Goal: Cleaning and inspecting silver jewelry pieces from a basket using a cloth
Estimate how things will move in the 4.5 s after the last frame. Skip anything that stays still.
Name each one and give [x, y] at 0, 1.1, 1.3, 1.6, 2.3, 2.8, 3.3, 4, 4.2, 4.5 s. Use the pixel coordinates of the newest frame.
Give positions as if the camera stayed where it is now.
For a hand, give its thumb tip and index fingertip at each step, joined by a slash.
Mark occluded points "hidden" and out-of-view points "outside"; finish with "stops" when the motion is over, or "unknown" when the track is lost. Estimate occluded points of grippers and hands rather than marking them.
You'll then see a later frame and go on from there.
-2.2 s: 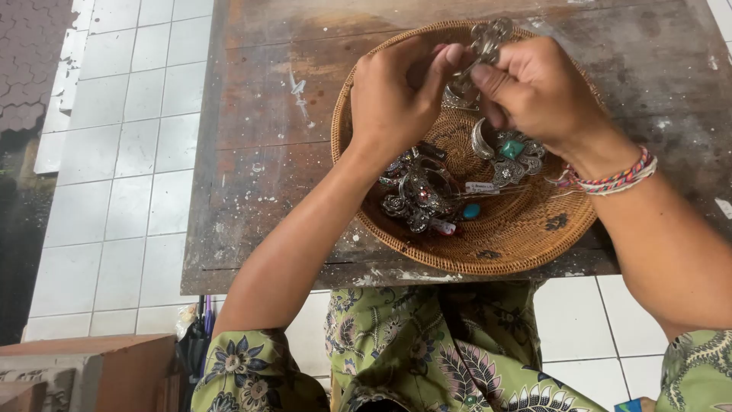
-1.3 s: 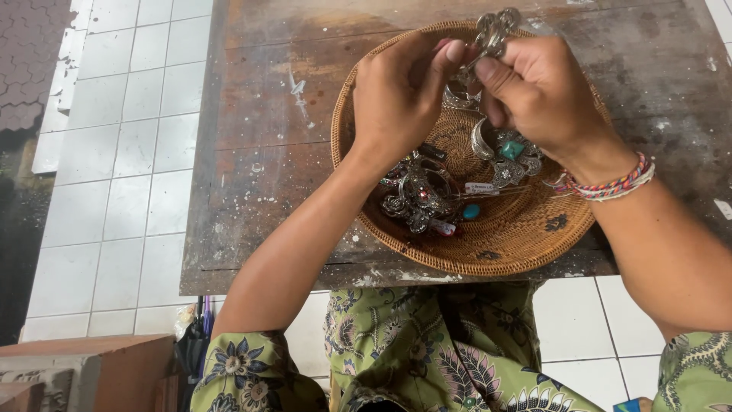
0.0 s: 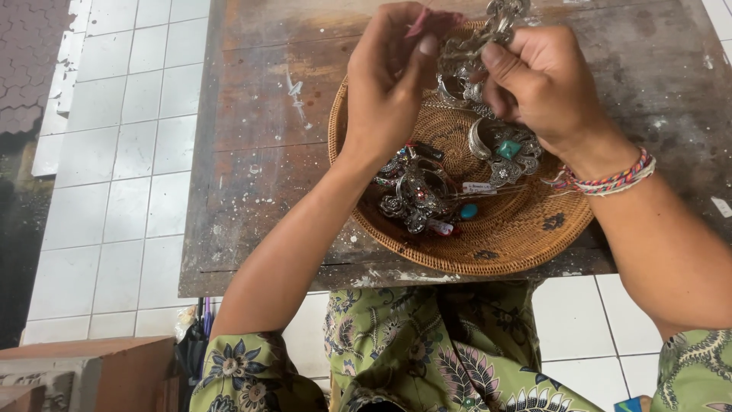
ornate silver two-pronged hairpin: [494, 25] [487, 38] [489, 30] [476, 60] [488, 37] [481, 46] [488, 26] [502, 19] [492, 41] [497, 55]
small dark red polishing cloth: [432, 23] [440, 50] [450, 52] [446, 58] [443, 57] [431, 50] [468, 74] [462, 67] [453, 54] [445, 46]
left hand: [426, 44]/[431, 29] [456, 52]/[434, 81] [453, 58]/[457, 52] [469, 61]/[423, 89] [457, 61]/[441, 71] [456, 53]/[447, 63] [464, 63]/[458, 61] [460, 62]/[465, 83] [444, 46]/[462, 66] [447, 47]/[451, 66]
right hand: [478, 49]/[478, 84] [468, 65]/[493, 112] [475, 52]/[490, 93] [453, 81]/[484, 125] [467, 64]/[486, 103] [491, 43]/[466, 46] [502, 29]/[485, 27] [509, 28]/[512, 9] [504, 53]/[502, 28] [485, 63]/[476, 34]

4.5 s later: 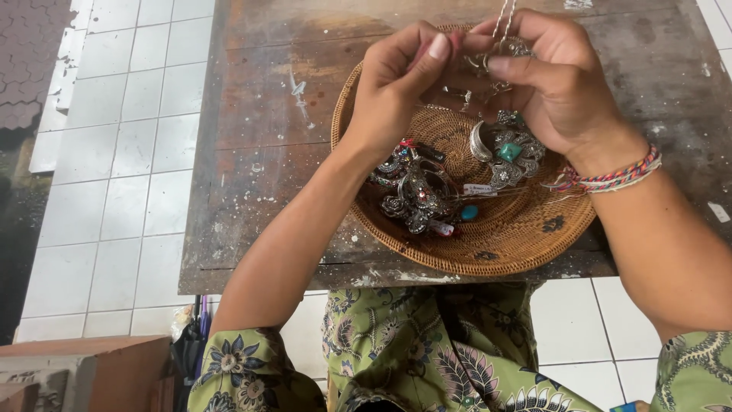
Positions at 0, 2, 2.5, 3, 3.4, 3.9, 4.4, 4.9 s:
ornate silver two-pronged hairpin: [501, 57] hidden hidden hidden [492, 71] [483, 111] [499, 104] [477, 128]
small dark red polishing cloth: [451, 48] hidden hidden hidden hidden hidden hidden [464, 88]
left hand: [452, 49]/[456, 67] outside/[516, 1] outside/[542, 6] outside/[534, 27] [495, 88]/[463, 117] [485, 126]/[446, 145] [443, 87]/[452, 99] [458, 97]/[467, 93]

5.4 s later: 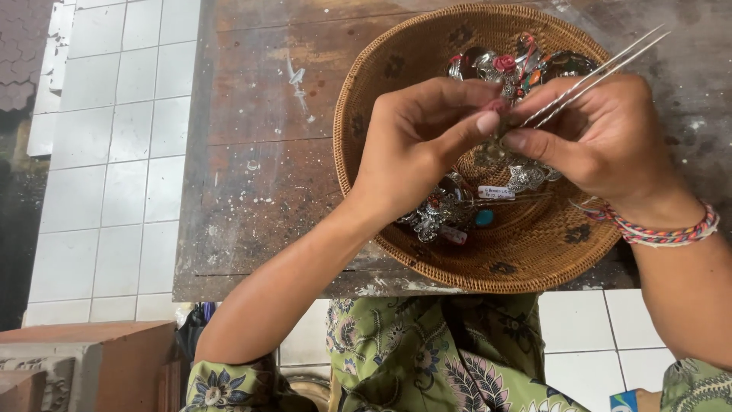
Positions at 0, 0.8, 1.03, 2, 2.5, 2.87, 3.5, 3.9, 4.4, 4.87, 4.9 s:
ornate silver two-pronged hairpin: [499, 140] [512, 127] [519, 126] [527, 131] [555, 114] [519, 140] [507, 151] [516, 140] [530, 133] stops
small dark red polishing cloth: [496, 108] [488, 106] [487, 103] [492, 103] [465, 109] [469, 115] [495, 123] [481, 122] [504, 124] [497, 131] [498, 131]
left hand: [493, 116]/[499, 102] [485, 105]/[494, 98] [486, 106]/[496, 99] [475, 99]/[472, 100] [446, 80]/[449, 88] [446, 80]/[448, 95] [478, 107]/[472, 110] [450, 90]/[466, 81] [496, 134]/[500, 146] [494, 141]/[486, 150] [494, 141]/[486, 150]
right hand: [507, 133]/[511, 114] [505, 135]/[508, 126] [500, 142]/[509, 122] [523, 122]/[544, 116] [561, 109]/[572, 93] [513, 141]/[526, 138] [509, 149]/[517, 136] [509, 143]/[526, 129] [511, 138]/[514, 119] [515, 141]/[525, 124] [516, 141]/[525, 123]

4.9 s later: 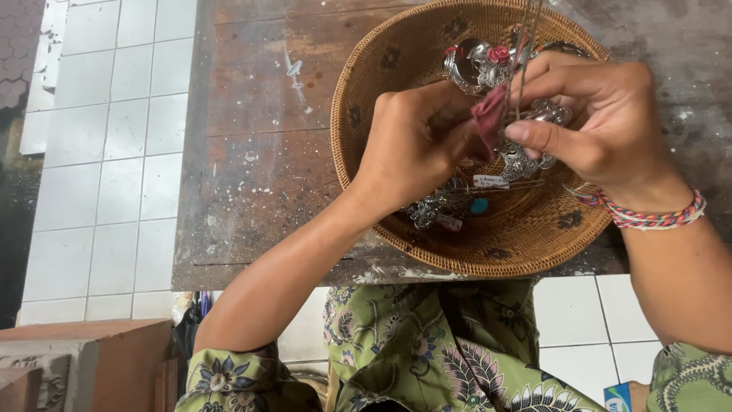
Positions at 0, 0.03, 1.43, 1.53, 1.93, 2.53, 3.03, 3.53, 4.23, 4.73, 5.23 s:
ornate silver two-pronged hairpin: [520, 117] [520, 117] [512, 126] [512, 125] [510, 127] [514, 126] [513, 112] [500, 101] [524, 95] [531, 111] [529, 109]
small dark red polishing cloth: [488, 118] [488, 118] [483, 118] [483, 118] [483, 116] [483, 112] [483, 107] [468, 96] [479, 109] [484, 108] [486, 114]
left hand: [486, 128]/[477, 137] [485, 128]/[478, 136] [468, 140]/[470, 143] [470, 142]/[471, 143] [463, 139]/[481, 134] [473, 115]/[465, 138] [483, 118]/[489, 119] [470, 97]/[454, 114] [476, 107]/[482, 124] [485, 111]/[480, 130] [491, 114]/[468, 135]
right hand: [506, 130]/[515, 113] [506, 129]/[515, 112] [503, 141]/[495, 113] [503, 141]/[493, 112] [501, 142]/[493, 114] [498, 145]/[501, 136] [504, 133]/[506, 132] [491, 146]/[524, 81] [520, 107]/[533, 90] [513, 116]/[511, 102] [516, 120]/[510, 106]

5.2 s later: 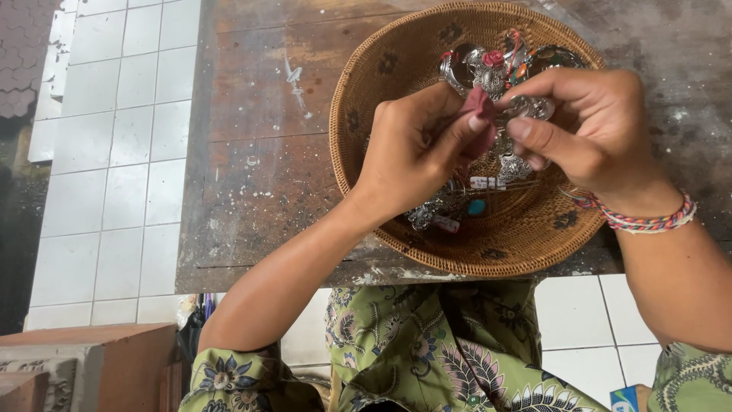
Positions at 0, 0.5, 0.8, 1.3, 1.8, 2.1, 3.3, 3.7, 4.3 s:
left hand: [483, 117]/[462, 138] [485, 120]/[465, 137] [481, 119]/[472, 125] [486, 125]/[469, 131] [455, 132]/[473, 131] [474, 123]/[470, 133] [462, 129]/[458, 136] [471, 127]/[468, 132] [483, 120]/[447, 132]
right hand: [509, 123]/[503, 110] [509, 116]/[507, 109] [512, 112]/[508, 101] [513, 109]/[511, 103] [525, 96]/[530, 83] [517, 101]/[517, 97] [501, 122]/[499, 106] [506, 117]/[502, 107] [493, 138]/[487, 120]

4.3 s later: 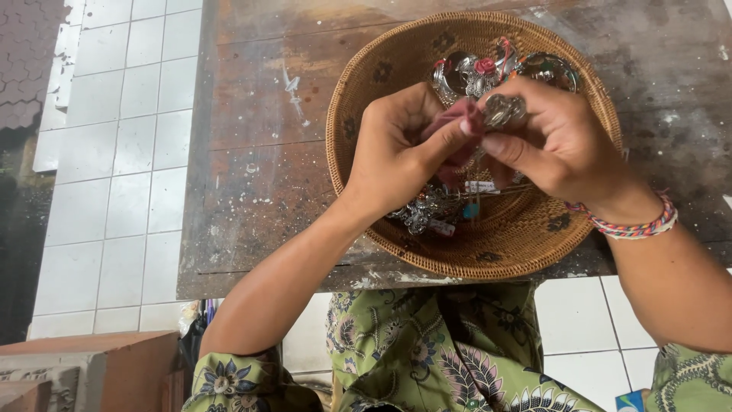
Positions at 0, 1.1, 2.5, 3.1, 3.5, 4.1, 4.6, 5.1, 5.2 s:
ornate silver two-pronged hairpin: [501, 113] [500, 87] [449, 59] [500, 73] [499, 73] [503, 82] stops
small dark red polishing cloth: [457, 124] [463, 123] [425, 57] [458, 91] [457, 90] [457, 83] [461, 87] stops
left hand: [474, 125]/[439, 137] [471, 113]/[450, 138] [428, 62]/[437, 60] [464, 97]/[458, 104] [457, 92]/[457, 99] [467, 94]/[461, 89] [471, 99]/[440, 112] stops
right hand: [484, 143]/[479, 126] [491, 123]/[518, 36] [485, 86]/[500, 85] [494, 82]/[505, 88] [491, 82]/[500, 86] [483, 103]/[496, 84] stops

